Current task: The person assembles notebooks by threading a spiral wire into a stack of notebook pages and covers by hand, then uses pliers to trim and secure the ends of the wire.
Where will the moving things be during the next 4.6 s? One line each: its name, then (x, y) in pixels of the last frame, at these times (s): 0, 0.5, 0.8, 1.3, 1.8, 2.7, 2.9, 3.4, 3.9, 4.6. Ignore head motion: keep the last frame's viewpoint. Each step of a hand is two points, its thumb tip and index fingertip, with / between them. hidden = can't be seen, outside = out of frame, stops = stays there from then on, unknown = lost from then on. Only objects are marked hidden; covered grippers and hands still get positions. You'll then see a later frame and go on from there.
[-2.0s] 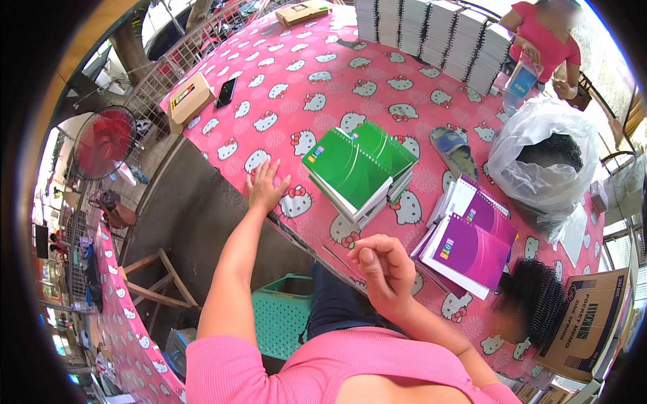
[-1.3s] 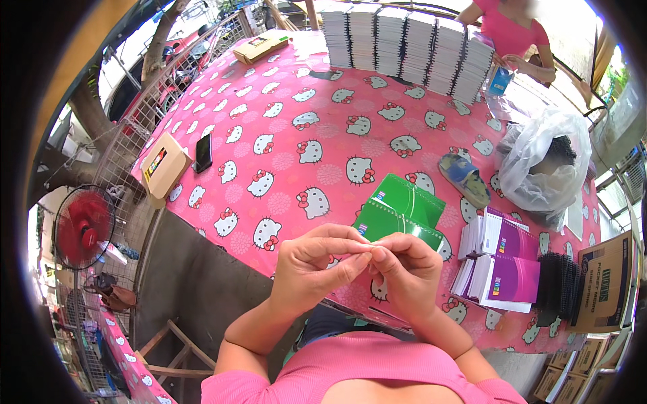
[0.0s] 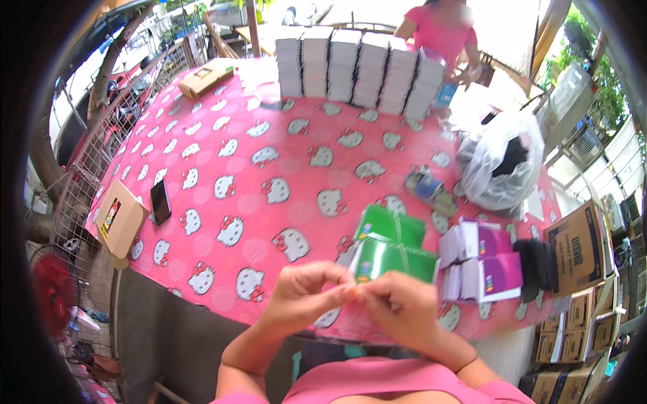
stack of green unbound notebooks: (394, 263) (394, 263) (394, 263) (394, 263) (394, 263) (387, 280) (384, 279) (421, 293) stops
left hand: (352, 290)/(353, 291) (380, 353)/(374, 356) (368, 308)/(360, 308) (360, 294)/(350, 291) (358, 327)/(349, 319) (342, 272)/(350, 261) (321, 268)/(325, 252) (419, 267)/(416, 245) (461, 290)/(458, 280) (447, 299)/(453, 287)
right hand: (359, 296)/(363, 288) (417, 332)/(415, 321) (414, 342)/(415, 323) (416, 337)/(415, 317) (420, 330)/(426, 313) (415, 264)/(386, 262) (456, 317)/(462, 301) (544, 251)/(540, 254) (469, 284)/(467, 277) (461, 291)/(451, 290)

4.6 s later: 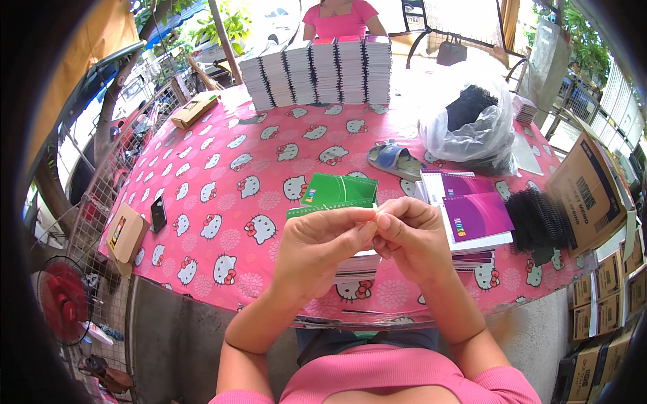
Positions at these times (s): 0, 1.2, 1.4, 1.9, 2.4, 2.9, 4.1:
right hand: (384, 215)/(377, 219) (375, 222)/(373, 221) (376, 221)/(372, 223) (377, 225)/(374, 225) (374, 228)/(372, 227) (379, 225)/(374, 228) (374, 235)/(374, 230)

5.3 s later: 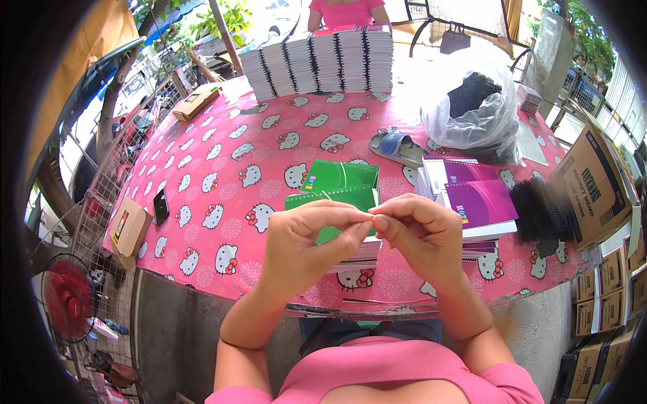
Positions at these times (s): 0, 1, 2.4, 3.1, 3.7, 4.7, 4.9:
left hand: (360, 229)/(367, 214) (359, 230)/(366, 221) (365, 229)/(371, 223) (360, 234)/(366, 219) (364, 236)/(367, 225) (360, 247)/(367, 232) (363, 240)/(366, 228)
right hand: (375, 222)/(374, 211) (378, 227)/(374, 219) (383, 224)/(375, 222) (386, 219)/(381, 222) (383, 225)/(379, 227) (382, 232)/(376, 240) (386, 240)/(382, 243)

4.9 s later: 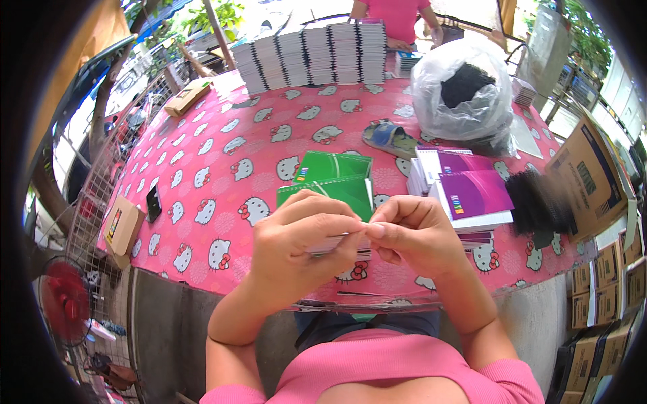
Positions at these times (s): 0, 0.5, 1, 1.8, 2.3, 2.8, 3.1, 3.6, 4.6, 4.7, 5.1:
green notebook: hidden (328, 205) (326, 199) (333, 202) (343, 202) (341, 196) (336, 197) (334, 198) (327, 204) (333, 206) (354, 203)
blue slipper: (391, 139) (391, 139) (391, 139) (391, 139) (391, 139) (391, 139) (391, 139) (391, 139) (391, 139) (378, 136) (405, 121)
black spiral wire: hidden hidden hidden hidden hidden (426, 229) (403, 192) (404, 187) (416, 207) (408, 213) (429, 223)
stack of purple unbound notebooks: (473, 202) (473, 202) (473, 202) (473, 202) (464, 197) (459, 179) (423, 195) stops
left hand: (353, 231)/(355, 218) (330, 181)/(325, 175) (330, 183)/(327, 170) (334, 196)/(330, 180) (339, 196)/(332, 176) (343, 191)/(335, 171) (345, 187)/(338, 176) (346, 191)/(339, 178) (349, 206)/(337, 185) (353, 211)/(340, 191) (367, 213)/(355, 197)
right hand: (376, 230)/(372, 234) (505, 195)/(515, 188) (528, 159)/(530, 149) (402, 270)/(396, 236) (438, 253)/(436, 248) (429, 232)/(430, 220) (401, 197)/(394, 177) (389, 187)/(377, 175) (381, 141)/(397, 133) (385, 148)/(398, 139) (386, 117)/(395, 118)

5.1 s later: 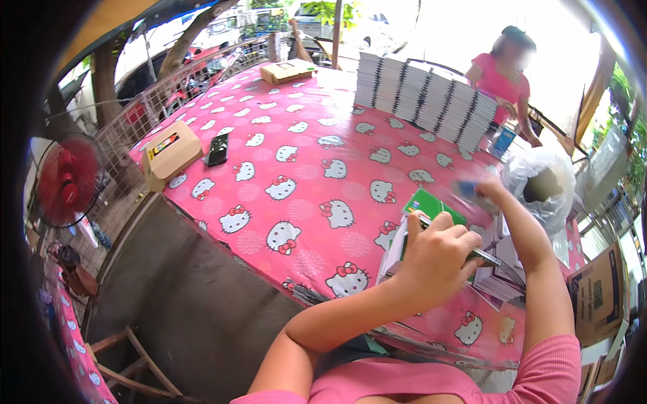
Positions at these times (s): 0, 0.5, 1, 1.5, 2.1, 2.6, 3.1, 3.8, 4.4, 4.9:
green notebook: (460, 247) (455, 242) (455, 241) (456, 242) (451, 245) (442, 251) (451, 252) (448, 242) (447, 248) (383, 256)
blue slipper: (471, 192) (405, 198) (440, 211) (512, 183) (466, 203) (470, 210) (521, 223) (519, 219) stops
blue-handled pliers: hidden hidden hidden hidden hidden hidden hidden (543, 262) (450, 308) (470, 315)
black spiral wire: (511, 277) (507, 265) (501, 262) (499, 260) (445, 232) (436, 240) (436, 241) (453, 248) (453, 260) (356, 246)
left hand: (466, 258)/(464, 243) (452, 247)/(454, 230) (450, 242)/(448, 227) (449, 244)/(446, 225) (422, 231)/(417, 198) (397, 228)/(395, 199) (397, 221)/(384, 206) (426, 288)/(432, 277) (426, 289)/(437, 282) (286, 248)/(274, 239)
right hand: (459, 183)/(464, 186) (429, 224)/(430, 206) (458, 228)/(461, 203) (483, 216)/(483, 192) (473, 220)/(475, 200) (466, 222)/(463, 198) (529, 237)/(534, 229) (542, 262)/(542, 259) (447, 320)/(439, 301) (489, 304)/(500, 294)

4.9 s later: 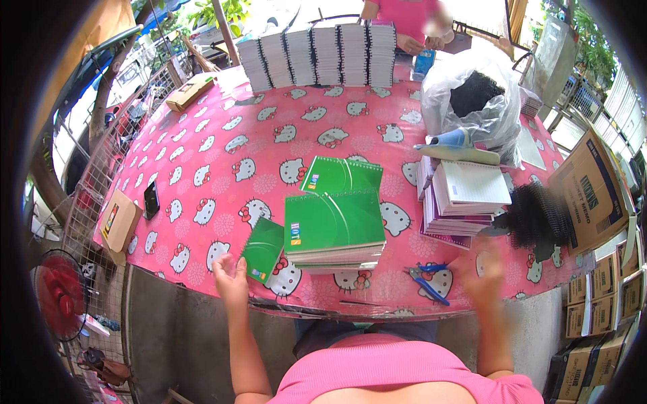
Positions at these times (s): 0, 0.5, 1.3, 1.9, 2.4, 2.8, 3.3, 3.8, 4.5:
green notebook: (334, 220) (340, 209) (358, 211) (354, 207) (351, 205) (352, 204) (349, 207) (353, 207) (346, 210)
blue slipper: (457, 147) (457, 147) (457, 147) (457, 147) (457, 147) (457, 147) (457, 147) (467, 144) (462, 160)
black spiral wire: hidden hidden (443, 198) (425, 192) (421, 192) (413, 192) (404, 202) (427, 210) (425, 205)
left hand: (235, 253)/(223, 248) (354, 193)/(347, 185) (368, 211)/(357, 202) (363, 210)/(351, 191) (355, 204)/(339, 185) (348, 203)/(338, 186) (351, 207)/(341, 190) (351, 210)/(344, 191) (350, 208)/(337, 189)
right hand: (469, 253)/(479, 238) (515, 197)/(522, 197) (414, 202)/(415, 184) (406, 201)/(400, 183) (398, 200)/(395, 183) (395, 196)/(394, 183) (378, 201)/(383, 188) (481, 153)/(481, 132) (490, 188)/(493, 163)

